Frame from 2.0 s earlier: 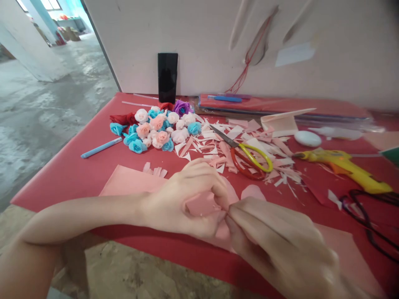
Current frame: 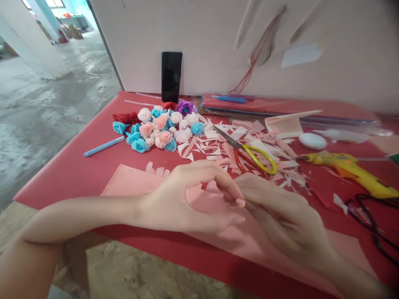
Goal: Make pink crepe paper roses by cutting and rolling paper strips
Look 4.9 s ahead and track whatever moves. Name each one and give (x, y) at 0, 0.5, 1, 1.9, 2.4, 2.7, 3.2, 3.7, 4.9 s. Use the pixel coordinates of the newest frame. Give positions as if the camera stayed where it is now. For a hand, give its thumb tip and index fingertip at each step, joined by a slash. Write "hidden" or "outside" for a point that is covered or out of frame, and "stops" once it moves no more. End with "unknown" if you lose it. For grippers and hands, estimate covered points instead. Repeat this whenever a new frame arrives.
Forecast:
pink paper rosebud on wire stem: (241, 202) (243, 205) (240, 201) (220, 191) (219, 193) (219, 192) (219, 189) (219, 188) (223, 188)
left hand: (243, 218)/(241, 207) (243, 210)/(241, 211) (241, 204)/(236, 203) (198, 186)/(199, 185) (198, 185)/(197, 186) (192, 188)/(199, 185) (209, 220)/(207, 209) (208, 219)/(208, 222) (206, 196)/(199, 199)
right hand: (239, 192)/(233, 211) (240, 196)/(242, 217) (243, 198)/(245, 217) (222, 192)/(224, 209) (221, 194)/(222, 209) (220, 194)/(222, 210) (222, 193)/(224, 208) (222, 193)/(224, 208) (225, 190)/(226, 204)

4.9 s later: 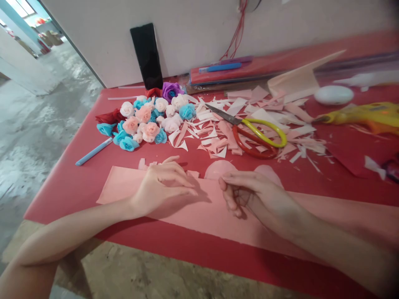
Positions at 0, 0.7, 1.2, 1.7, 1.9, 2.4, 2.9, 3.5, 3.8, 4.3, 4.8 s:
left hand: (199, 189)/(193, 193) (187, 168)/(196, 162) (188, 169)/(190, 167) (202, 136)/(202, 134) (208, 127)/(206, 131) (206, 124)/(207, 127) (192, 173)/(198, 170) (194, 178)/(197, 176) (194, 175)/(196, 173) (195, 178)/(195, 176) (194, 181)/(196, 177)

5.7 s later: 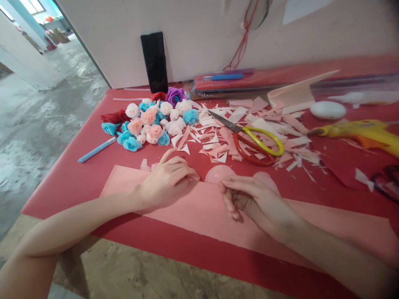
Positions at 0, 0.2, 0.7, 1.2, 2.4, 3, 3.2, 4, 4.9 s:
pink paper rosebud on wire stem: (219, 178) (219, 178) (219, 178) (219, 178) (219, 178) (226, 175) (225, 179) (216, 185) (210, 199)
pink crepe paper petal: hidden hidden hidden hidden (193, 179) (204, 184) (202, 182) (205, 189) hidden
left hand: (197, 179)/(195, 180) (195, 179)/(195, 181) (192, 171)/(191, 174) (195, 175)/(193, 176) (195, 176)/(194, 177) (201, 182)/(194, 179) (199, 182)/(198, 179) (202, 190)/(194, 189) (204, 202)/(213, 201)
right hand: (222, 181)/(222, 194) (222, 183)/(223, 196) (222, 182)/(222, 195) (222, 181)/(222, 193) (222, 182)/(223, 196) (224, 179)/(223, 192) (222, 189)/(222, 201) (219, 192)/(212, 204) (206, 209)/(212, 241)

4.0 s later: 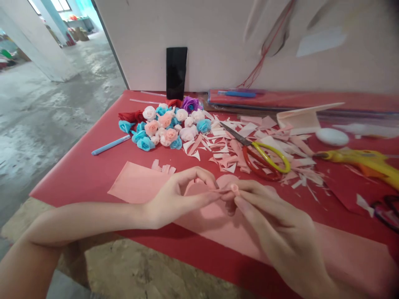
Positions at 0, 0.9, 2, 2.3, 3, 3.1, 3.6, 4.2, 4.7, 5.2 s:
pink paper rosebud on wire stem: (234, 189) (228, 201) (231, 209) (231, 217) (233, 225) (231, 221) (230, 217) (227, 207) (225, 194) (232, 206)
left hand: (220, 193)/(212, 191) (221, 204)/(232, 204) (226, 215)/(238, 210) (226, 225)/(244, 219) (225, 232)/(246, 226) (225, 228)/(244, 224) (224, 220)/(241, 218) (223, 214)/(237, 208) (222, 199)/(229, 197) (227, 213)/(237, 206)
right hand: (236, 197)/(230, 207) (224, 210)/(230, 240) (229, 214)/(245, 251) (231, 221)/(253, 252) (228, 228)/(252, 259) (229, 226)/(249, 262) (226, 222)/(222, 255) (220, 208)/(222, 231) (222, 199)/(218, 211) (226, 211)/(239, 242)

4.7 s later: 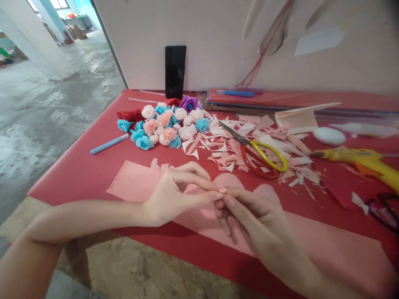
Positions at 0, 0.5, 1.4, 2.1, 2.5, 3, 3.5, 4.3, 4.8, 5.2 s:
pink paper rosebud on wire stem: (223, 192) (230, 203) (230, 213) (226, 193) (248, 183) (262, 175) (261, 180) (256, 186) (250, 190) (241, 194)
pink crepe paper petal: hidden hidden hidden hidden hidden (237, 166) (236, 176) (246, 201) (242, 203) (239, 207)
left hand: (220, 197)/(227, 195) (224, 211)/(234, 204) (225, 218)/(240, 217) (225, 199)/(231, 194) (229, 187)/(243, 182) (240, 169)/(239, 148) (229, 160)/(253, 153) (251, 207)/(253, 203) (237, 200)/(232, 197) (242, 195)/(231, 198)
right hand: (220, 197)/(216, 209) (224, 209)/(236, 239) (217, 220)/(218, 241) (241, 209)/(222, 207) (264, 189)/(247, 193) (257, 188)/(248, 186) (255, 194)/(252, 203) (254, 198)/(264, 218) (249, 203)/(258, 225) (242, 204)/(241, 226)

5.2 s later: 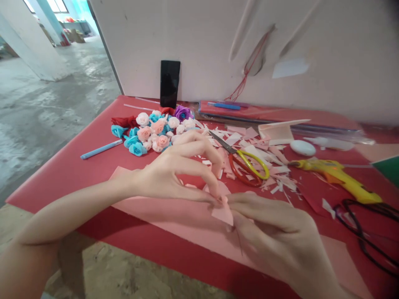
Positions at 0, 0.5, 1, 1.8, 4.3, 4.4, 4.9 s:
pink paper rosebud on wire stem: (224, 200) (225, 200) (235, 197) (236, 196) (242, 196) stops
pink crepe paper petal: (223, 213) (223, 213) (233, 210) (232, 204) (242, 195) stops
left hand: (225, 201)/(216, 205) (227, 203)/(218, 204) (234, 200)/(225, 196) (237, 202)/(233, 205) (225, 204)/(247, 198) (222, 202)/(247, 197) (222, 195)/(254, 203)
right hand: (226, 210)/(224, 231) (227, 206)/(234, 232) (239, 203)/(234, 223) (241, 200)/(233, 214) (250, 202)/(235, 211) unknown

